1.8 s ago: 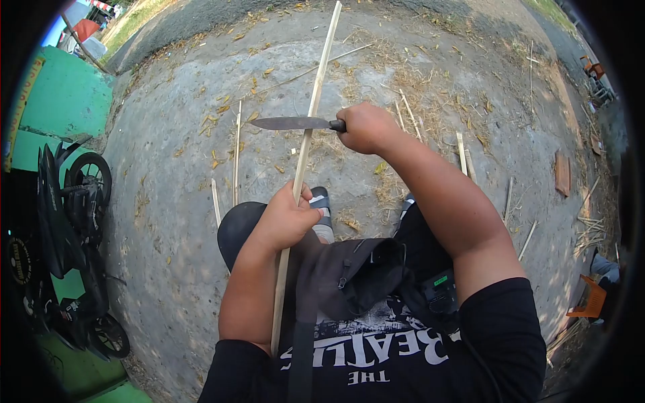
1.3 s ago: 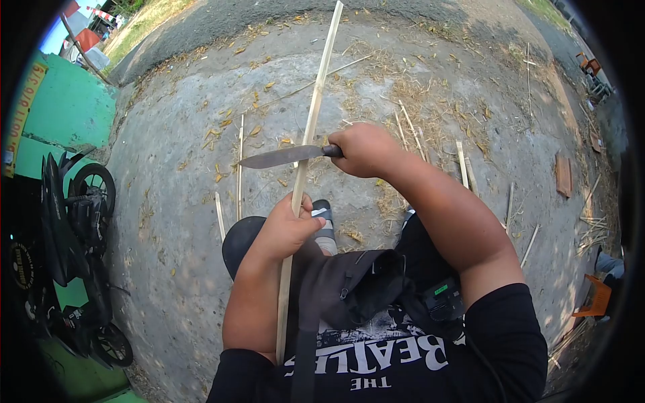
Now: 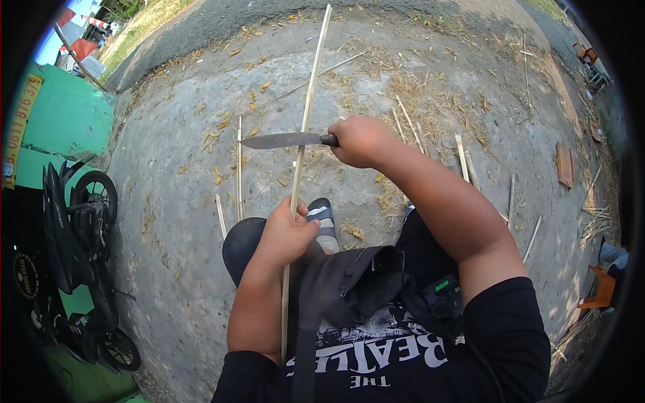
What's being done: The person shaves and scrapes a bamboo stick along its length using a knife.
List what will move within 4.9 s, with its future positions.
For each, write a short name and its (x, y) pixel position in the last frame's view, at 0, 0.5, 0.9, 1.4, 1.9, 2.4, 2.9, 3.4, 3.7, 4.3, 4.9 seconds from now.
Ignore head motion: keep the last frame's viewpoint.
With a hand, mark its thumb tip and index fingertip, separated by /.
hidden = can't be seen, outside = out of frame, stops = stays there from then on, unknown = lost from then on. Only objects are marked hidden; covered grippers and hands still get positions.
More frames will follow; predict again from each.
long pale bamboo strip: (297, 177) (306, 181) (297, 180) (301, 182) (302, 183) (304, 174) (307, 163) (333, 159) (334, 161) (308, 172) (301, 187)
large knife with dark handle: (300, 139) (316, 123) (312, 124) (312, 143) (317, 118) (304, 131) (381, 55) (401, 56) (404, 50) (311, 134) (303, 154)
left hand: (317, 222)/(304, 212) (319, 229)/(307, 220) (307, 239)/(297, 227) (315, 242)/(303, 233) (315, 245)/(304, 234) (316, 244)/(306, 233) (313, 239)/(308, 238) (308, 245)/(318, 248) (318, 246)/(318, 231) (331, 196)/(322, 198) (328, 209)/(309, 203)
right hand: (342, 145)/(341, 142) (351, 137)/(350, 135) (348, 140)/(349, 139) (351, 145)/(350, 143) (353, 135)/(352, 135) (345, 140)/(345, 139) (357, 79)/(359, 96) (366, 86)/(358, 86) (368, 80)/(361, 88) (341, 142)/(352, 136) (344, 157)/(348, 155)

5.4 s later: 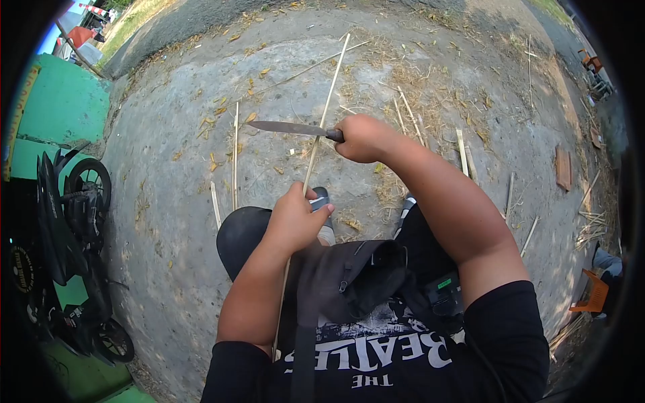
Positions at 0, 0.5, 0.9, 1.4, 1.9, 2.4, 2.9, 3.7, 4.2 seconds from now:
long pale bamboo strip: (306, 186) (299, 183) (299, 185) (304, 185) (300, 182) (309, 182) (308, 180) (306, 172) (306, 187)
large knife with dark handle: (305, 129) (304, 142) (311, 117) (318, 113) (307, 124) (326, 103) (327, 101) (316, 109) (318, 119)
left hand: (329, 209)/(310, 199) (325, 204)/(306, 194) (324, 206)/(304, 196) (327, 210)/(310, 197) (328, 209)/(310, 198) (332, 218)/(317, 203) (332, 219)/(317, 204) (332, 221)/(317, 204) (327, 252)/(309, 239)
right hand: (343, 148)/(345, 148) (344, 149)/(346, 147) (348, 141)/(348, 140) (354, 133)/(352, 132) (346, 138)/(347, 137) (360, 123)/(361, 121) (360, 121)/(362, 122) (356, 121)/(356, 120) (357, 129)/(360, 127)

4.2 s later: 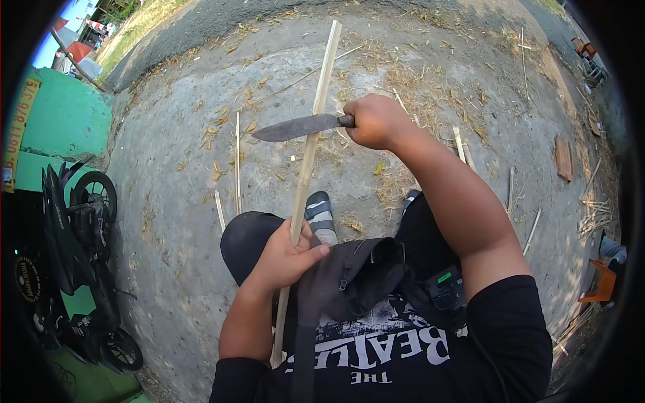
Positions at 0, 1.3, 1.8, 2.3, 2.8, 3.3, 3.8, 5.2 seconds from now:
long pale bamboo strip: (302, 188) (302, 183) (306, 181) (306, 183) (296, 176) (295, 173) (298, 180) (300, 182)
large knife with dark handle: (312, 124) (311, 109) (306, 137) (325, 103) (311, 100) (294, 123) (301, 115) (300, 132)
left hand: (325, 250)/(307, 239) (302, 215)/(312, 233) (314, 228)/(311, 236) (314, 229)/(313, 238) (286, 210)/(306, 229) (311, 240)/(299, 228) (323, 250)/(306, 231) (325, 252)/(306, 234)
right hand: (350, 131)/(353, 130) (347, 127)/(345, 124) (347, 141)/(347, 141) (357, 114)/(358, 113) (347, 120)/(347, 109) (324, 131)/(342, 122) (328, 125)/(347, 120) (326, 140)/(346, 132)

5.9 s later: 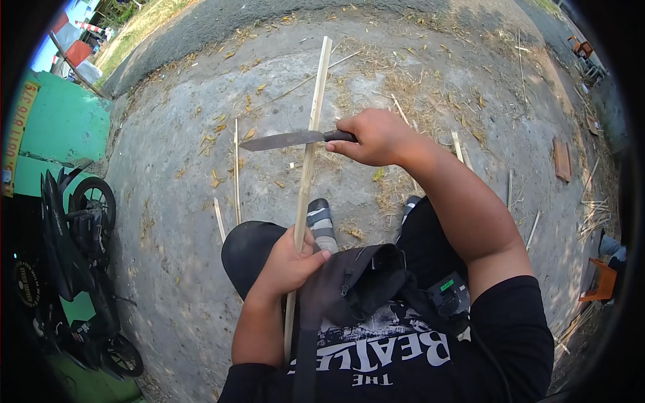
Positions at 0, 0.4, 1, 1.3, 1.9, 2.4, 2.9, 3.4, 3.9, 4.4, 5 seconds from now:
long pale bamboo strip: (303, 195) (302, 198) (302, 191) (308, 197) (305, 195) (301, 192) (294, 192) (281, 212) (281, 207) (274, 211) (277, 212)
large knife with dark handle: (305, 137) (305, 140) (302, 126) (305, 124) (316, 115) (301, 128) (299, 138) (292, 130) (288, 130) (279, 167) (282, 138)
left hand: (330, 255)/(313, 239) (327, 257)/(310, 241) (328, 256)/(312, 241) (332, 260)/(315, 244) (330, 261)/(314, 244) (327, 256)/(311, 240) (288, 245)/(299, 258) (284, 257)/(290, 269) (277, 257)/(292, 273) (276, 255)/(286, 270) (279, 264)/(291, 279)
right hand: (331, 146)/(352, 140) (330, 150)/(350, 143) (326, 140)/(348, 138) (328, 139)/(349, 134) (339, 128)/(361, 128) (326, 140)/(348, 135) (328, 144)/(347, 136) (317, 143)/(340, 135) (322, 146)/(334, 151) (306, 166)/(325, 158) (309, 154)/(325, 147)

